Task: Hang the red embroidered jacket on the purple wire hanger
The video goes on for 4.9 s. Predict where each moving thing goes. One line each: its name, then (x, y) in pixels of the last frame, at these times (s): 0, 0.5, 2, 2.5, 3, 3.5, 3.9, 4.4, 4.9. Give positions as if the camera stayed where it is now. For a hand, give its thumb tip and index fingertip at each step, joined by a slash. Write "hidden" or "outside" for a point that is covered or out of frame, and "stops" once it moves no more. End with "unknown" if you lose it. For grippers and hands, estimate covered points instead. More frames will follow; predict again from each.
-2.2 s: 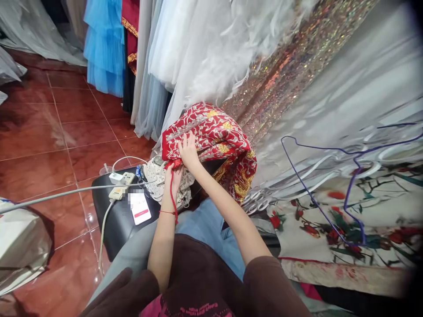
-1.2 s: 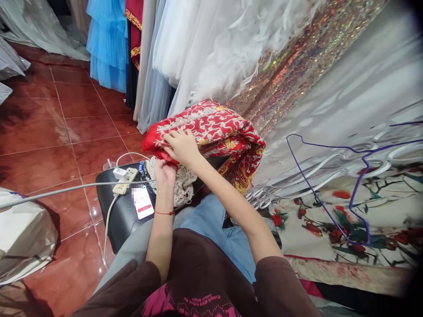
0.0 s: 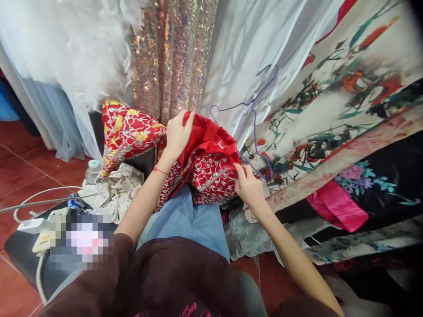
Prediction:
red embroidered garment: (206, 163) (217, 174) (230, 166) (239, 164) (236, 163) (232, 163) (223, 162) (222, 159) (218, 152)
left hand: (195, 113)/(192, 122) (220, 128)/(217, 122) (227, 147)/(214, 148) (231, 149)/(218, 151) (223, 145)/(207, 146) (231, 149)/(216, 153) (206, 136)/(202, 121) (191, 117)/(189, 118) (184, 102)/(184, 102)
right hand: (239, 178)/(234, 165) (244, 193)/(244, 189) (298, 158)/(291, 160) (298, 142)/(308, 141) (295, 156)/(291, 164) (256, 133)/(266, 134) (255, 137)/(254, 141) (257, 136)/(256, 142) (255, 136)/(257, 143)

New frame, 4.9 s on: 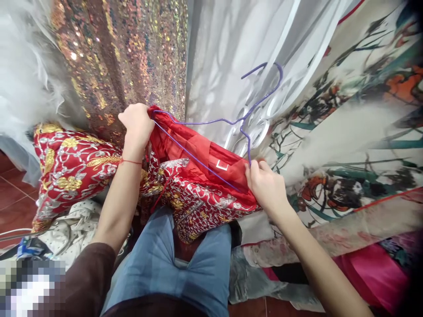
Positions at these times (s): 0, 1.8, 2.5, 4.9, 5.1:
red embroidered garment: (197, 187) (205, 202) (199, 189) (204, 185) (208, 190)
left hand: (152, 119)/(153, 118) (165, 129)/(164, 127) (169, 116)/(162, 122) (187, 135)/(184, 136) (189, 133)/(182, 134)
right hand: (246, 165)/(251, 173) (253, 173)/(257, 174) (244, 169)/(250, 178) (229, 179)/(224, 179) (242, 154)/(236, 154)

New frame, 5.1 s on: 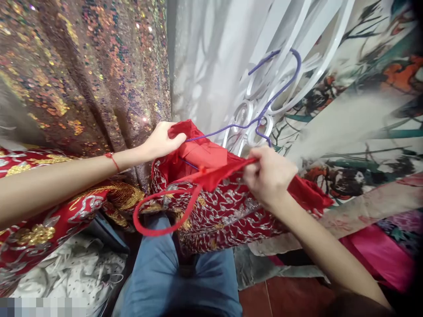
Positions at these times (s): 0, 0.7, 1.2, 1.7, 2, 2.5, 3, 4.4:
red embroidered garment: (218, 203) (212, 190) (209, 192) (213, 190) (213, 191) (219, 187) (221, 186) (226, 184)
left hand: (183, 137)/(176, 139) (180, 121)/(182, 129) (187, 140)/(189, 135) (190, 136)/(195, 132) (191, 141)/(192, 131) (189, 128)/(191, 130) (186, 118)/(184, 114) unknown
right hand: (253, 158)/(244, 158) (199, 146)/(195, 147) (196, 145)/(190, 137) (191, 63)/(198, 70) (192, 100)/(197, 96) (175, 183)/(176, 191) (174, 186)/(172, 192) (175, 183)/(171, 186)

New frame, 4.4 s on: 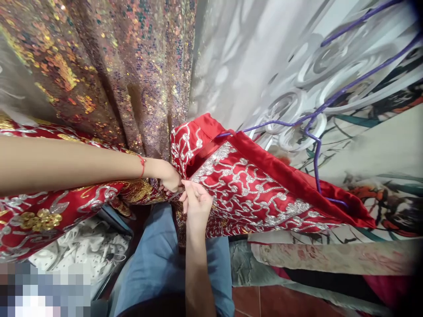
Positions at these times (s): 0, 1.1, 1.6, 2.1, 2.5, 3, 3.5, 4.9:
red embroidered garment: (245, 189) (237, 194) (235, 194) (225, 195) (233, 187) (232, 186) (223, 188) (242, 201)
right hand: (187, 180)/(182, 181) (189, 161)/(187, 168) (195, 160)/(190, 160) (254, 177)/(253, 169) (332, 225)/(339, 218) (347, 197)/(347, 193) (316, 159)/(312, 153) (191, 150)/(195, 144)

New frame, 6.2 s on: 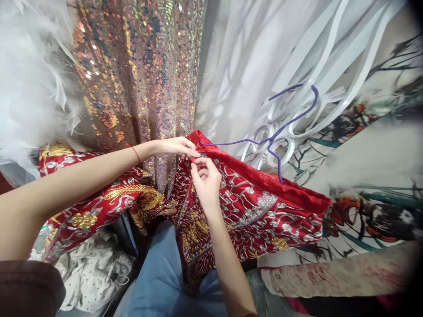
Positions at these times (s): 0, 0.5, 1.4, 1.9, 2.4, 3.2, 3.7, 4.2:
left hand: (200, 158)/(192, 159) (198, 152)/(191, 155) (198, 147)/(189, 148) (194, 156)/(179, 151) (193, 161)/(185, 160) (195, 154)/(190, 153) (195, 155)/(194, 154) (193, 156)/(197, 155)
right hand: (194, 165)/(195, 164) (183, 172)/(182, 176) (199, 146)/(196, 149) (205, 156)/(201, 152) (190, 157)/(189, 160) (194, 156)/(196, 157) (196, 161)/(198, 163) (189, 162)/(192, 163)

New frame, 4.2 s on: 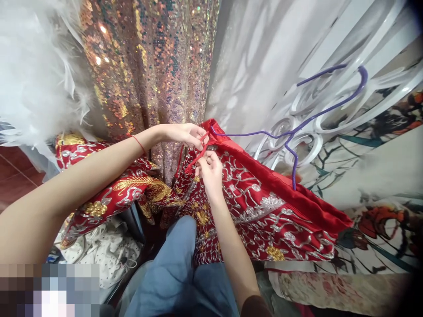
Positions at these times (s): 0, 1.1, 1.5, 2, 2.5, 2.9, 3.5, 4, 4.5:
red embroidered garment: (248, 204) (240, 201) (245, 200) (238, 203) (237, 208) (237, 201) (244, 202) (244, 209) (242, 207)
left hand: (203, 151)/(207, 150) (216, 135)/(204, 144) (212, 143)/(206, 146) (206, 130)/(202, 135) (209, 121)/(206, 125) (205, 158)/(205, 154) (209, 138)/(203, 143) (200, 132)/(198, 132) (193, 140)/(187, 137)
right hand: (198, 156)/(201, 158) (188, 181)/(191, 179) (202, 147)/(202, 150) (230, 153)/(221, 155) (213, 151)/(205, 151) (211, 150)/(207, 141) (220, 150)/(216, 147) (225, 163)/(222, 162) (221, 168)/(220, 175)

